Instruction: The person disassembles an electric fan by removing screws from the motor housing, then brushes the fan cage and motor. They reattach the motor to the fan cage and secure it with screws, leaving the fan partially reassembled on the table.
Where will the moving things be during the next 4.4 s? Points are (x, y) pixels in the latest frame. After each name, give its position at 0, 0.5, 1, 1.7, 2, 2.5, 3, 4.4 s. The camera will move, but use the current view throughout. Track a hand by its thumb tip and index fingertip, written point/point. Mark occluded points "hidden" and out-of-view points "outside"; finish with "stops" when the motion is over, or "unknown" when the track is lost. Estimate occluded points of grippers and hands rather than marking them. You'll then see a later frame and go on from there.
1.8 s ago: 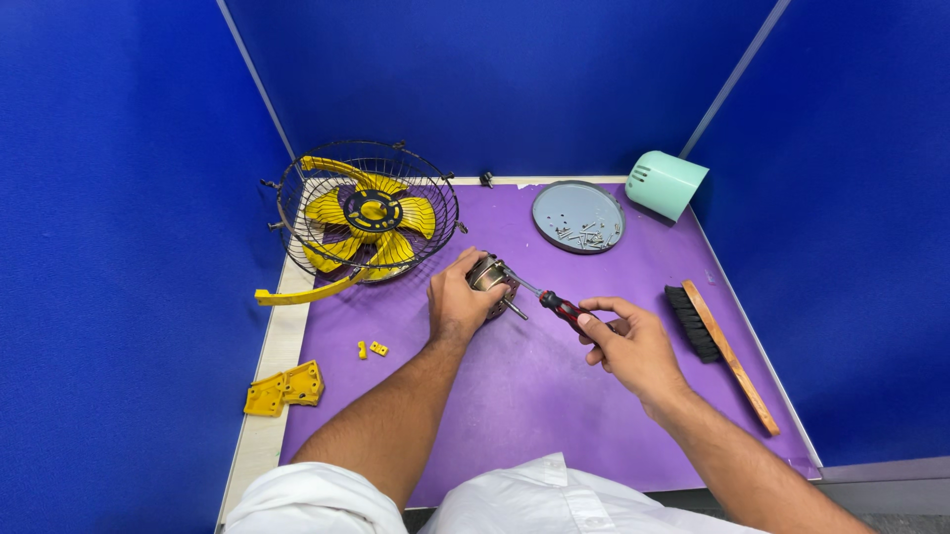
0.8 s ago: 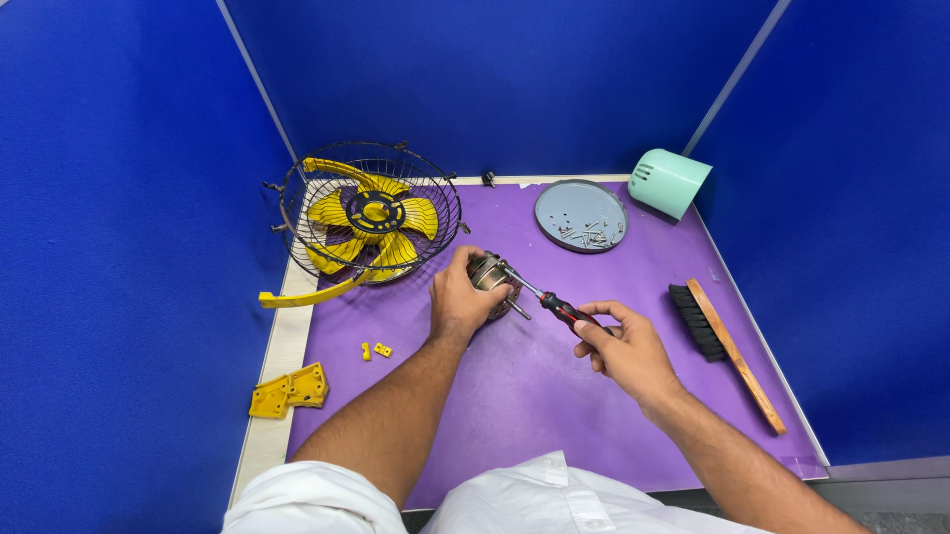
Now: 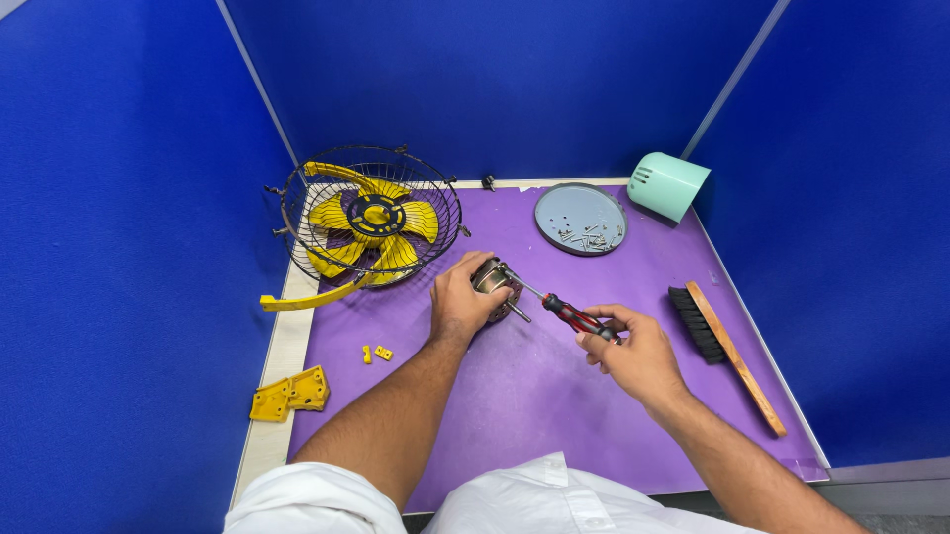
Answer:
right hand: (580, 339)/(582, 316) (574, 343)/(573, 314) (573, 341)/(575, 317) (576, 342)/(574, 310) (581, 324)/(577, 323) (581, 337)/(588, 311) (598, 313)/(582, 330) (562, 324)/(568, 311)

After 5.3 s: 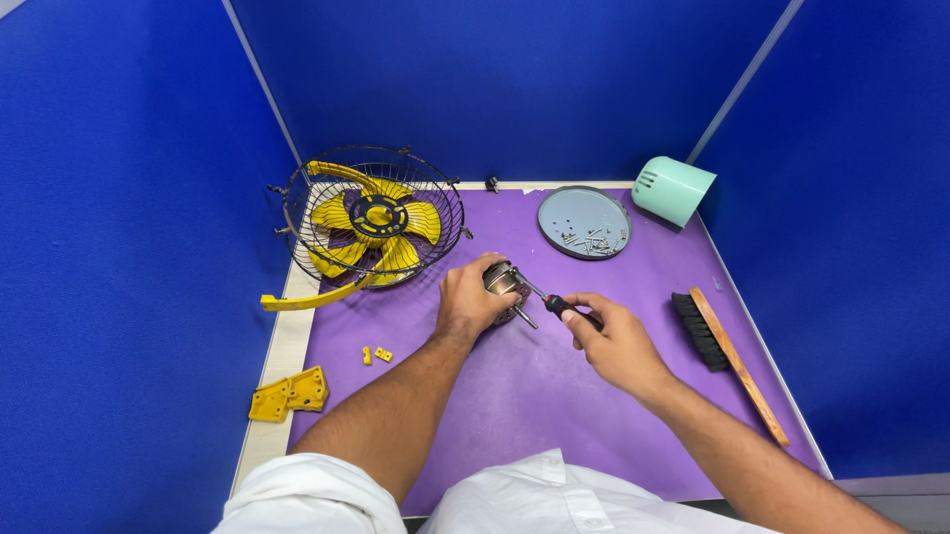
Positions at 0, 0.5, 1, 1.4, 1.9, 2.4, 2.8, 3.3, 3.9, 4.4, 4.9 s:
metal fan motor: (505, 288) (505, 288) (509, 287) (510, 286) (510, 285) (515, 268) (508, 269) (515, 300) stops
red and black screwdriver: (558, 306) (559, 306) (561, 306) (570, 305) (565, 310) (592, 311) (625, 307) (607, 313) (610, 324) stops
wooden brush with black bristles: (723, 350) (723, 350) (723, 350) (723, 350) (723, 350) (723, 350) (723, 350) (723, 350) (719, 336) (707, 211) (556, 286)
black wire fan cage with clips: (377, 215) (377, 215) (377, 215) (377, 215) (377, 215) (377, 215) (377, 215) (377, 215) (425, 188) (529, 181) (521, 187)
left hand: (518, 297)/(501, 258) (517, 297)/(503, 261) (519, 298)/(507, 260) (518, 298)/(506, 258) (518, 298)/(504, 260) (520, 304)/(508, 256) (496, 269)/(496, 276) (473, 249)/(468, 262) (434, 240)/(444, 242) (499, 218)/(484, 190) (464, 176)/(486, 182)
right hand: (563, 316)/(560, 304) (561, 328)/(570, 318) (577, 309)/(563, 318) (596, 302)/(574, 313) (577, 320)/(570, 320) (614, 334)/(598, 319) (634, 338)/(639, 311) (613, 358)/(621, 322) (708, 360)/(748, 325) (712, 255)/(725, 215) (582, 325)/(574, 277)

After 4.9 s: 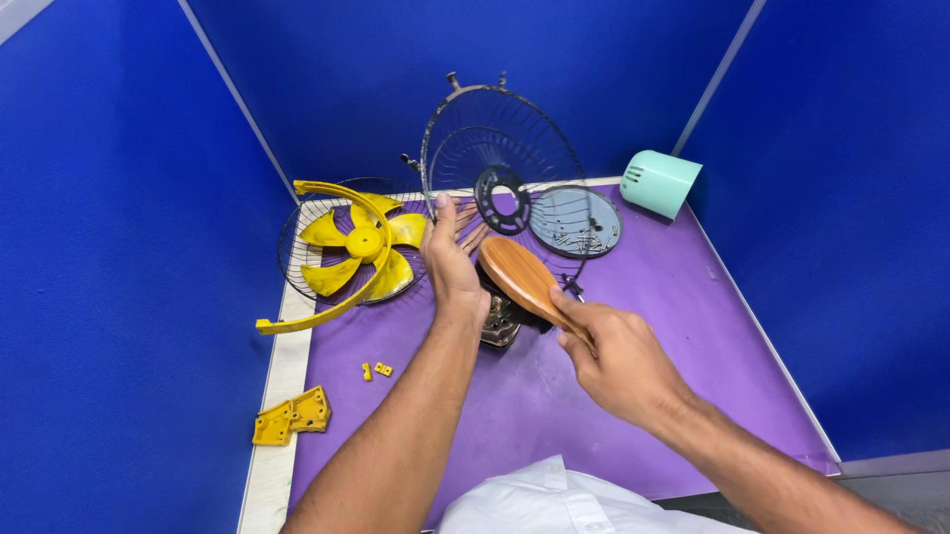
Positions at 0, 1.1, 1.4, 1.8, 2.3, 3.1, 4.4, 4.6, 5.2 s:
wooden brush with black bristles: (540, 297) (610, 243) (550, 278) (566, 171) (580, 205) (606, 218) (624, 270) (673, 235) (724, 238)
black wire fan cage with clips: (502, 196) (513, 172) (524, 186) (565, 210) (539, 204) (538, 188) (505, 167) (526, 135) (598, 163)
left hand: (439, 193)/(464, 196) (448, 158)/(472, 175) (457, 172)/(485, 186) (493, 193)/(523, 207) (485, 190)/(501, 204) (480, 173)/(500, 189) (465, 164)/(473, 164) (507, 161)/(503, 139) (535, 187)/(519, 100)
right hand: (569, 333)/(559, 284) (636, 275)/(621, 239) (576, 317)/(569, 276) (588, 201)/(585, 170) (592, 234)/(597, 198) (623, 254)/(619, 219) (655, 297)/(634, 259) (676, 264)/(666, 254) (711, 216)/(699, 217)

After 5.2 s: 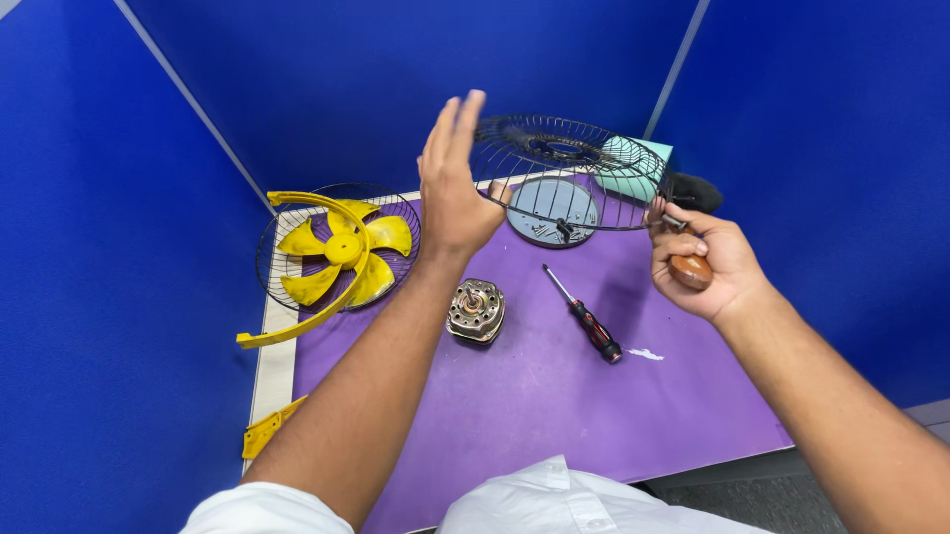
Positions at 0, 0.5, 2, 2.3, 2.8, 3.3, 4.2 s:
wooden brush with black bristles: (686, 223) (653, 242) (552, 188) (587, 97) (546, 154) (565, 83) (552, 99)
black wire fan cage with clips: (561, 156) (540, 153) (521, 200) (562, 215) (549, 205) (533, 211) (549, 217)
left hand: (497, 185)/(471, 99) (470, 199)/(472, 123) (514, 209)/(494, 149) (554, 241)/(550, 167) (545, 209)/(544, 173) (531, 224)/(532, 168) (543, 222)/(546, 170)
right hand: (674, 202)/(662, 203) (636, 234)/(624, 235) (580, 228)/(567, 177) (597, 127)/(598, 75) (595, 188)/(558, 146) (607, 113)/(578, 65) (597, 114)/(566, 74)

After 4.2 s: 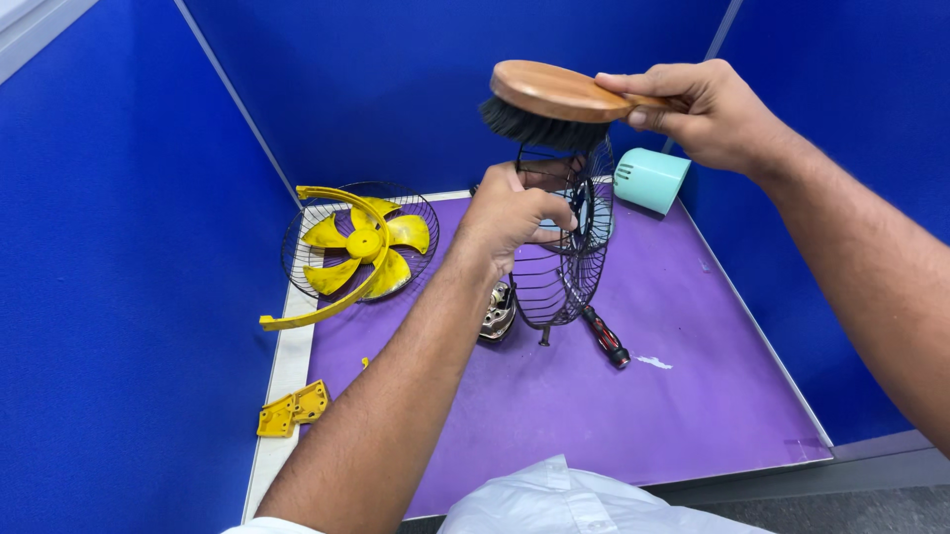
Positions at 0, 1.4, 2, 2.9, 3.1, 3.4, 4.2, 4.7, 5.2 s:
metal fan motor: (497, 313) (497, 313) (497, 313) (497, 313) (482, 321) (486, 314) (470, 311) (461, 265) (492, 267)
wooden brush with black bristles: (585, 102) (541, 230) (654, 210) (528, 274) (498, 265) (512, 259) (514, 217) (540, 295) (494, 224)
black wire fan cage with clips: (574, 217) (445, 153) (493, 151) (382, 273) (377, 272) stops
left hand: (569, 221)/(575, 171) (478, 165)/(441, 134) (423, 139)/(449, 128) (418, 325)/(429, 293) (426, 340)/(416, 291) (492, 351)/(476, 322) (438, 288)/(473, 287) (421, 248)/(450, 247) (449, 239)/(467, 238)
right hand: (628, 119)/(601, 79) (549, 264)/(559, 219) (654, 235)/(664, 202) (508, 318)/(531, 296) (476, 311)/(491, 288) (493, 295)/(505, 282) (511, 253)/(507, 229) (552, 315)/(552, 281) (511, 261)/(504, 218)

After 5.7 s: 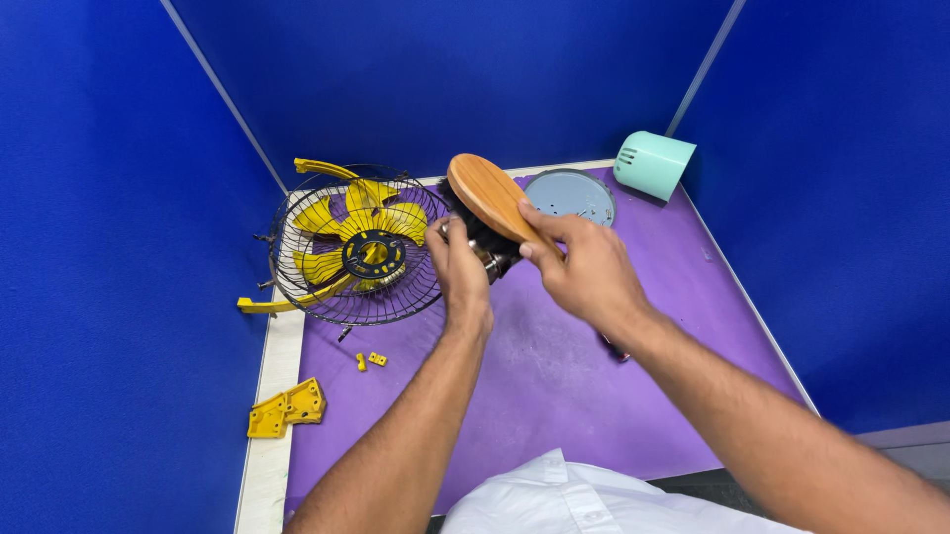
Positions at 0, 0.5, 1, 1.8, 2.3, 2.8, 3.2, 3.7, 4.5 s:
metal fan motor: (487, 252) (471, 246) (428, 213) (462, 233) (495, 295) (501, 346) (496, 325) stops
wooden brush with black bristles: (508, 215) (508, 202) (507, 287) (525, 301) (575, 348) (607, 301) (618, 304) (613, 295) (613, 295)
black wire fan cage with clips: (371, 254) (371, 254) (371, 254) (371, 254) (371, 254) (371, 254) (371, 254) (370, 249) (508, 330)
left hand: (452, 217)/(453, 216) (427, 214)/(450, 201) (392, 189)/(412, 187) (463, 229)/(465, 215) (507, 310)/(483, 281) (501, 361)/(494, 311) (495, 327)/(456, 285) (409, 300)/(398, 283) (453, 393)/(472, 379)
right hand: (521, 245)/(519, 197) (533, 221)/(505, 218) (513, 290)/(496, 295) (537, 293)/(520, 304) (599, 379)/(593, 340) (625, 340)/(633, 292) (624, 360)/(630, 302) (585, 281)/(545, 302) (585, 305)/(575, 283)

